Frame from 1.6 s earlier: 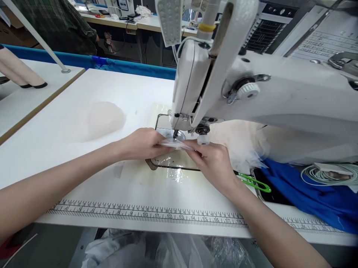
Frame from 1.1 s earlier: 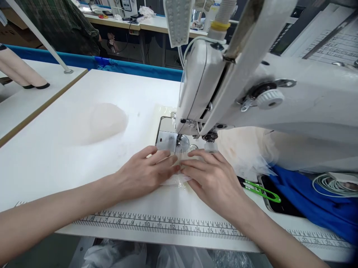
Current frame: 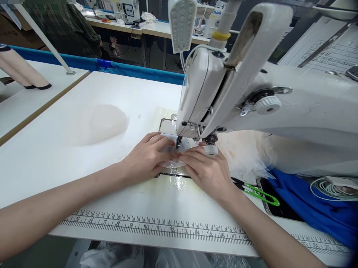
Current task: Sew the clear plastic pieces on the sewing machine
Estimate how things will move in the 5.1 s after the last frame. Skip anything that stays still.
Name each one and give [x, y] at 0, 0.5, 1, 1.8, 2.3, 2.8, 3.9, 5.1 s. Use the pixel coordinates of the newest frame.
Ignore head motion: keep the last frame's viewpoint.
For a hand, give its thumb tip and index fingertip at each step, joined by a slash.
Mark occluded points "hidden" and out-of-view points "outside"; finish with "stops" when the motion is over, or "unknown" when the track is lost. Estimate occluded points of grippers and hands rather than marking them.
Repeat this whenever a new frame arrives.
sheer translucent piece: [175, 156] [176, 156] [176, 152] [177, 149] [175, 148] [173, 150] [178, 153] [176, 159]
left hand: [169, 157]/[180, 154] [169, 169]/[179, 163] [170, 157]/[181, 152] [170, 153]/[177, 149] [171, 152]/[177, 149] [167, 150]/[168, 150] [178, 170]/[180, 153] [176, 181]/[180, 162]
right hand: [187, 157]/[181, 159] [186, 163]/[181, 166] [187, 155]/[180, 155] [189, 154]/[182, 151] [189, 153]/[180, 150] [195, 158]/[179, 155] [188, 156]/[184, 147] [186, 170]/[180, 162]

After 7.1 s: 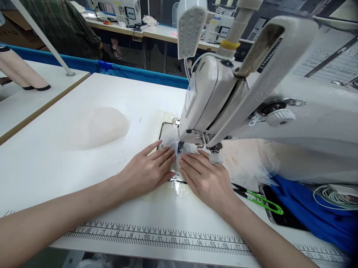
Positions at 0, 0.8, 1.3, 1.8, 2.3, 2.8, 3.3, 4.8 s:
sheer translucent piece: [176, 156] [177, 152] [174, 167] [174, 173] [173, 171] [169, 174] [169, 178] [170, 181]
left hand: [175, 170]/[178, 157] [174, 159]/[175, 144] [166, 167]/[163, 161] [178, 171]/[165, 170] [170, 164]/[163, 166] [173, 171]/[171, 169] [173, 172]/[180, 171] [174, 171]/[175, 173]
right hand: [183, 167]/[180, 162] [188, 163]/[186, 154] [188, 165]/[186, 162] [177, 179]/[181, 177] [182, 175]/[183, 164] [174, 180]/[177, 170] [179, 176]/[181, 176] [183, 175]/[177, 176]

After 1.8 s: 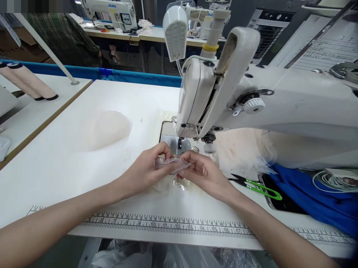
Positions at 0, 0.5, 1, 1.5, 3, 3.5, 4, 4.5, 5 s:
sheer translucent piece: [175, 165] [174, 164] [170, 167] [170, 171] [171, 172] [170, 180] [171, 165] [177, 164] [176, 161]
left hand: [178, 163]/[166, 163] [171, 157]/[164, 160] [174, 164]/[171, 162] [174, 165]/[180, 164] [174, 163]/[175, 165] [175, 171]/[181, 172] [170, 166]/[173, 149] [175, 171]/[181, 163] [177, 162]/[180, 155]
right hand: [177, 170]/[180, 169] [182, 168]/[183, 157] [175, 172]/[178, 163] [179, 168]/[182, 169] [183, 167]/[177, 167] [188, 182]/[180, 193] [181, 162]/[179, 166] [186, 154]/[182, 155] [192, 161]/[183, 152]

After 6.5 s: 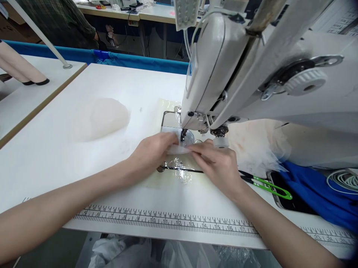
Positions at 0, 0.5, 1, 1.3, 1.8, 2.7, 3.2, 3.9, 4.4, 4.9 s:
sheer translucent piece: [178, 150] [179, 146] [180, 154] [180, 148] [178, 145] [178, 143] [178, 141] [177, 144] [182, 143] [182, 145]
left hand: [160, 146]/[175, 148] [181, 146]/[178, 152] [175, 162]/[187, 155] [176, 152]/[185, 147] [169, 154]/[182, 150] [174, 150]/[182, 143] [181, 159]/[181, 140] [167, 145]/[179, 145] [170, 151]/[183, 147] [170, 151]/[183, 146]
right hand: [194, 150]/[187, 150] [193, 146]/[189, 149] [194, 155]/[187, 159] [193, 149]/[187, 151] [188, 154]/[186, 150] [188, 149]/[188, 142] [190, 149]/[188, 140] [187, 158]/[179, 155] [190, 150]/[187, 141] [191, 151]/[188, 141]

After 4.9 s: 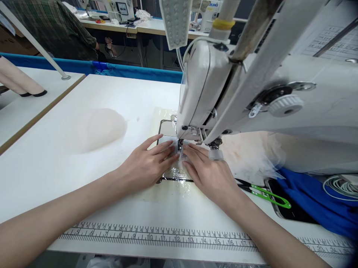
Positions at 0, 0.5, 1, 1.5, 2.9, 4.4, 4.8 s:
sheer translucent piece: [178, 155] [178, 158] [177, 155] [178, 156] [175, 152] [156, 245] [99, 235]
left hand: [167, 162]/[179, 155] [168, 162]/[181, 153] [167, 165]/[179, 159] [167, 165]/[178, 159] [170, 157]/[179, 148] outside [90, 235]/[95, 220]
right hand: [188, 160]/[185, 150] [183, 170]/[181, 158] [184, 171]/[181, 166] [184, 172]/[182, 166] [183, 164]/[182, 155] [174, 188]/[159, 190] [125, 217]/[119, 227]

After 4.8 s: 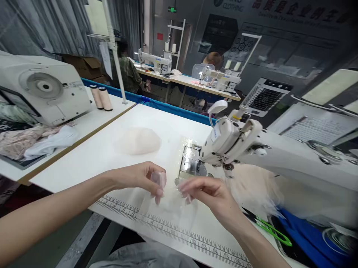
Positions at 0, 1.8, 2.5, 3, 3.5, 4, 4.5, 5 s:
sheer translucent piece: hidden [250, 185] outside [216, 225] [196, 211] [193, 202] [195, 199] [195, 199]
left hand: [166, 196]/[161, 193] [196, 202]/[190, 198] [256, 199]/[259, 189] [214, 204]/[207, 216] [209, 196]/[198, 191] [195, 183]/[192, 183] [195, 182]/[197, 183] [197, 181]/[196, 183]
right hand: [189, 189]/[184, 194] [269, 196]/[260, 182] [264, 257]/[280, 267] [218, 191]/[232, 213] [205, 189]/[204, 198] [201, 183]/[202, 188] [202, 185]/[201, 184] [204, 187]/[201, 185]

